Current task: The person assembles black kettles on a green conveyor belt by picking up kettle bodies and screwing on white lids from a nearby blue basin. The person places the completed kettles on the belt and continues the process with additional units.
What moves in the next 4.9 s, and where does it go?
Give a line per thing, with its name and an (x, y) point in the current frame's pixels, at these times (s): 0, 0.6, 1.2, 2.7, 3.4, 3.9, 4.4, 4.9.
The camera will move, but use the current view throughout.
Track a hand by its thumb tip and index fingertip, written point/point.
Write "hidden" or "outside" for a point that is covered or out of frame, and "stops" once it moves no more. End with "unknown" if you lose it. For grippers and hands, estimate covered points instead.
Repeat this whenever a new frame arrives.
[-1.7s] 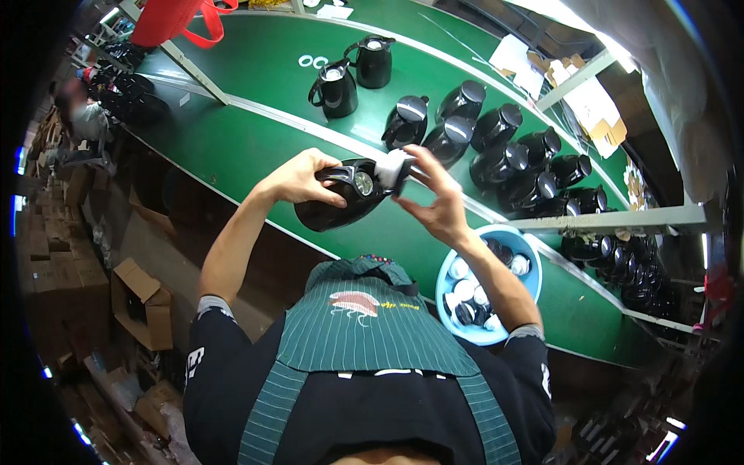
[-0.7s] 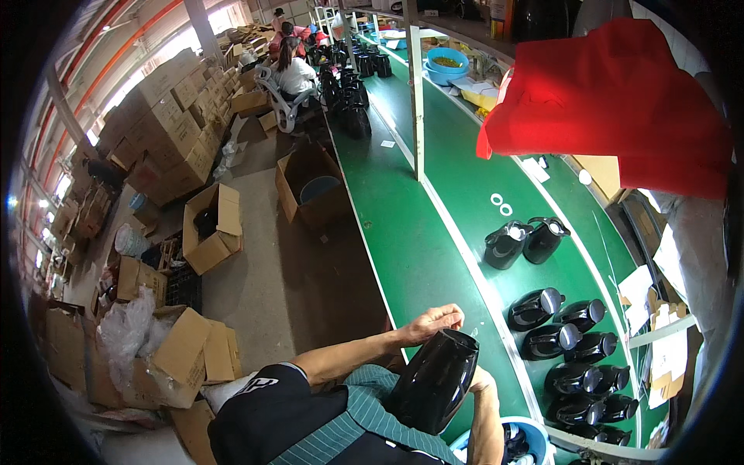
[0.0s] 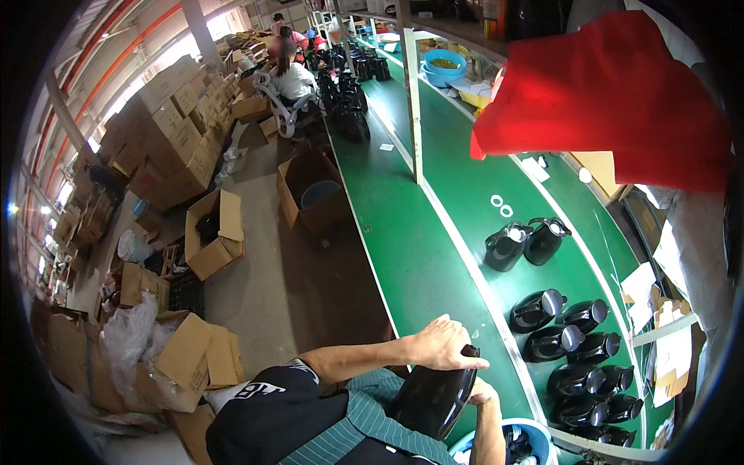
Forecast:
black kettle body: (435, 395) (432, 393) (432, 392) (432, 391) (431, 393) (431, 378) (434, 341) (427, 338)
left hand: (483, 367)/(456, 352) (484, 358)/(460, 348) (484, 358)/(453, 349) (484, 362)/(464, 345) (479, 373)/(461, 348) (408, 359)/(447, 339) (445, 359)/(439, 343) (440, 358)/(443, 343)
right hand: (460, 395)/(446, 377) (460, 390)/(444, 375) (461, 392)/(444, 375) (455, 393)/(443, 371) (452, 395)/(442, 370) (444, 380)/(437, 360) (460, 339)/(474, 321) (456, 343)/(469, 328)

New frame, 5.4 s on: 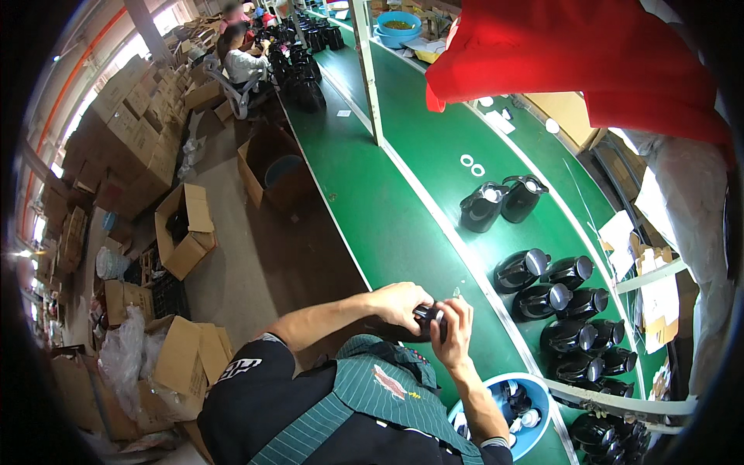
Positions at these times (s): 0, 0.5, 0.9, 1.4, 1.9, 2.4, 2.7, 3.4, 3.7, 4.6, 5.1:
black kettle body: (401, 322) (400, 325) (406, 300) (403, 295) (408, 296) (402, 290) (407, 290) (400, 297) (400, 301) (523, 238) (557, 250)
black and white kettle lid: (439, 323) (438, 321) (448, 308) (444, 323) (440, 330) hidden hidden hidden hidden (538, 225) (569, 243)
left hand: (421, 330)/(419, 313) (424, 334)/(423, 316) (422, 318)/(421, 301) (422, 320)/(426, 313) (427, 327)/(426, 322) (430, 326)/(430, 322) (424, 343)/(423, 339) (424, 336)/(420, 332) (433, 340)/(427, 336) (522, 243)/(510, 236) (538, 244)/(531, 239)
right hand: (431, 322)/(440, 304) (432, 319)/(445, 302) (443, 334)/(457, 292) (442, 314)/(445, 326) (457, 314)/(434, 341) (439, 317)/(443, 315) (433, 327)/(413, 332) (439, 323)/(416, 334) (439, 326)/(415, 331) (481, 406)/(496, 414) (447, 415)/(468, 431)

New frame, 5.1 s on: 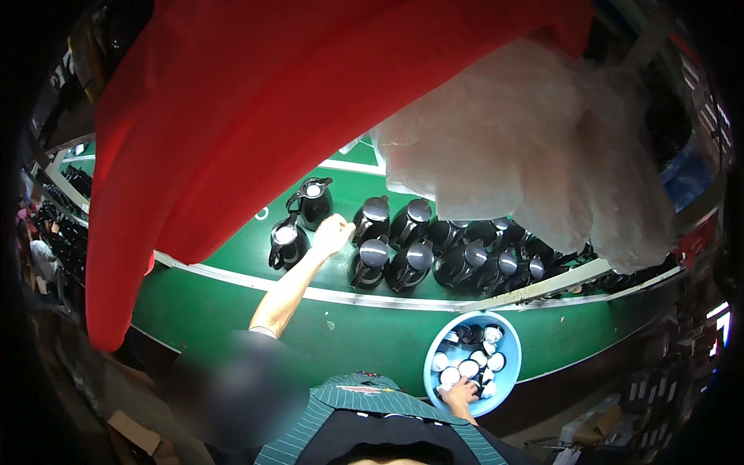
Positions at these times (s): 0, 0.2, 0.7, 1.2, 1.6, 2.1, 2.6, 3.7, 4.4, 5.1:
black kettle body: (315, 203) (312, 205) (323, 171) (343, 341) (341, 359) (340, 315) (371, 312) (338, 210) stops
black and white kettle lid: hidden (468, 386) (471, 335) (386, 320) (383, 347) (390, 311) (365, 357) (338, 194) stops
black kettle body: (288, 245) (288, 245) (288, 245) (288, 245) (288, 245) (288, 245) (288, 245) (297, 247) (315, 326) (323, 376)
black and white kettle lid: hidden hidden hidden hidden hidden hidden hidden hidden (434, 335) (352, 369)
left hand: (353, 227)/(344, 228) (307, 211)/(284, 195) (335, 193)/(325, 181) (367, 353)/(359, 334) (359, 373)/(357, 354) (370, 343)/(366, 335) (343, 349)/(342, 349) (330, 241)/(316, 226) (323, 331)/(305, 316) (334, 392)/(332, 372)
right hand: (438, 391)/(467, 380) (444, 400)/(464, 388) (466, 335)/(477, 322) (375, 352)/(389, 310) (372, 379)/(385, 340) (384, 322)/(400, 307) (370, 342)/(356, 348) (445, 358)/(443, 353) (435, 339)/(444, 333) (372, 376)/(343, 370)

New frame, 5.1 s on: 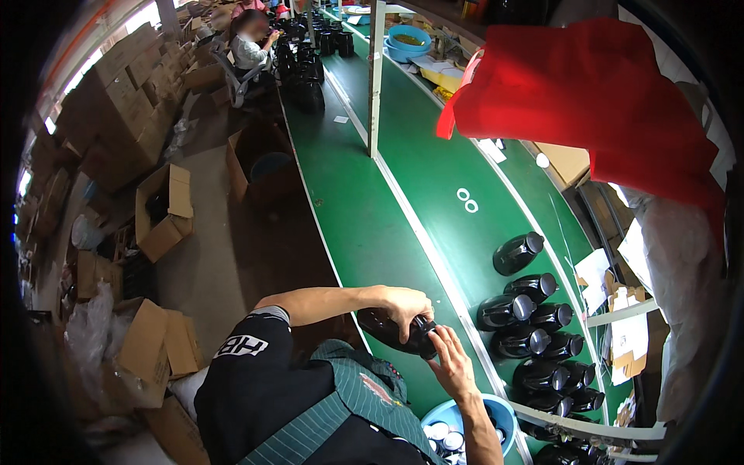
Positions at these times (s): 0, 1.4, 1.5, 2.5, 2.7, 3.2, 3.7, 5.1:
black kettle body: (394, 327) (406, 307) (406, 306) (426, 310) (425, 302) (411, 298) (486, 277) (495, 281)
black and white kettle lid: (432, 342) (430, 348) (429, 348) (420, 358) (427, 349) (442, 333) (505, 273) (508, 274)
left hand: (402, 340)/(418, 329) (413, 343)/(415, 338) (414, 344)/(415, 339) (409, 349)/(407, 346) (418, 336)/(417, 333) (425, 331)/(426, 328) (483, 285)/(478, 272) (381, 336)/(390, 328)
right hand: (431, 361)/(432, 334) (449, 337)/(416, 358) (449, 339)/(415, 360) (434, 345)/(413, 346) (446, 335)/(426, 336) (441, 327)/(446, 329) (448, 379)/(447, 375) (424, 450)/(427, 440)

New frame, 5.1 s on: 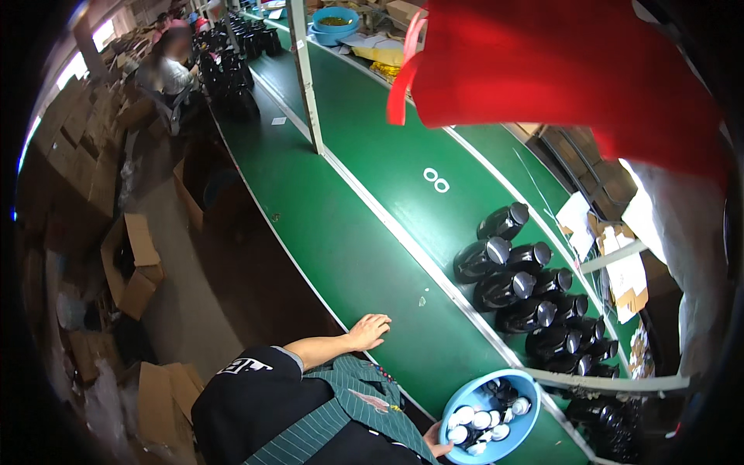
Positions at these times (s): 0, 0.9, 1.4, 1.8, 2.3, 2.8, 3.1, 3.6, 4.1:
blue plastic basin of lids: (489, 417) (476, 411) (463, 410) (498, 390) (498, 390) hidden hidden hidden hidden
left hand: (381, 340)/(387, 330) (458, 413)/(478, 400) (427, 441)/(441, 433) (465, 404)/(468, 394) outside outside outside outside unknown
right hand: (457, 436)/(457, 425) (436, 431)/(434, 426) (432, 441)/(427, 438) outside outside outside outside outside outside

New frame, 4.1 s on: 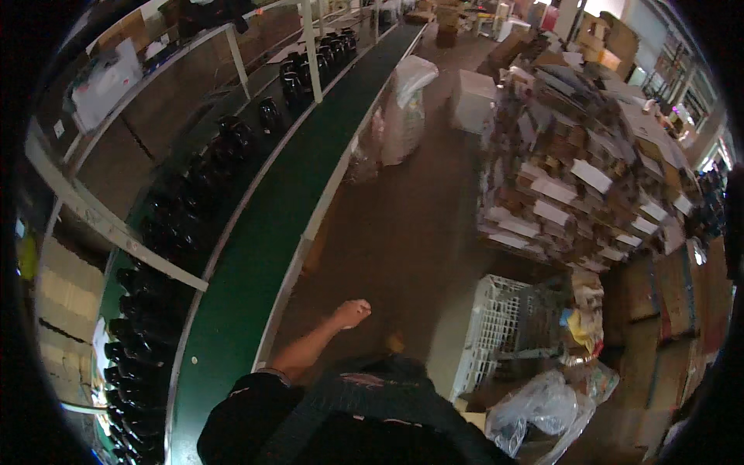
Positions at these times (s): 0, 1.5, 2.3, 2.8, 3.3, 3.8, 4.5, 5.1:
black kettle body: hidden hidden (376, 90) (409, 81) (416, 63) (408, 64) (382, 88) hidden
black and white kettle lid: hidden hidden (386, 76) (423, 87) (425, 86) (431, 73) (407, 90) hidden
left hand: (369, 315)/(368, 313) (295, 106)/(283, 115) (382, 89)/(378, 94) (418, 88)/(413, 87) (425, 71)/(424, 71) (423, 74)/(423, 73) (403, 96)/(402, 93) (297, 102)/(290, 112)
right hand: (441, 407)/(442, 411) (420, 130)/(422, 132) (389, 82)/(382, 72) (424, 93)/(420, 80) (428, 84)/(427, 91) (429, 73)/(425, 72) (404, 85)/(403, 90) (415, 101)/(416, 109)

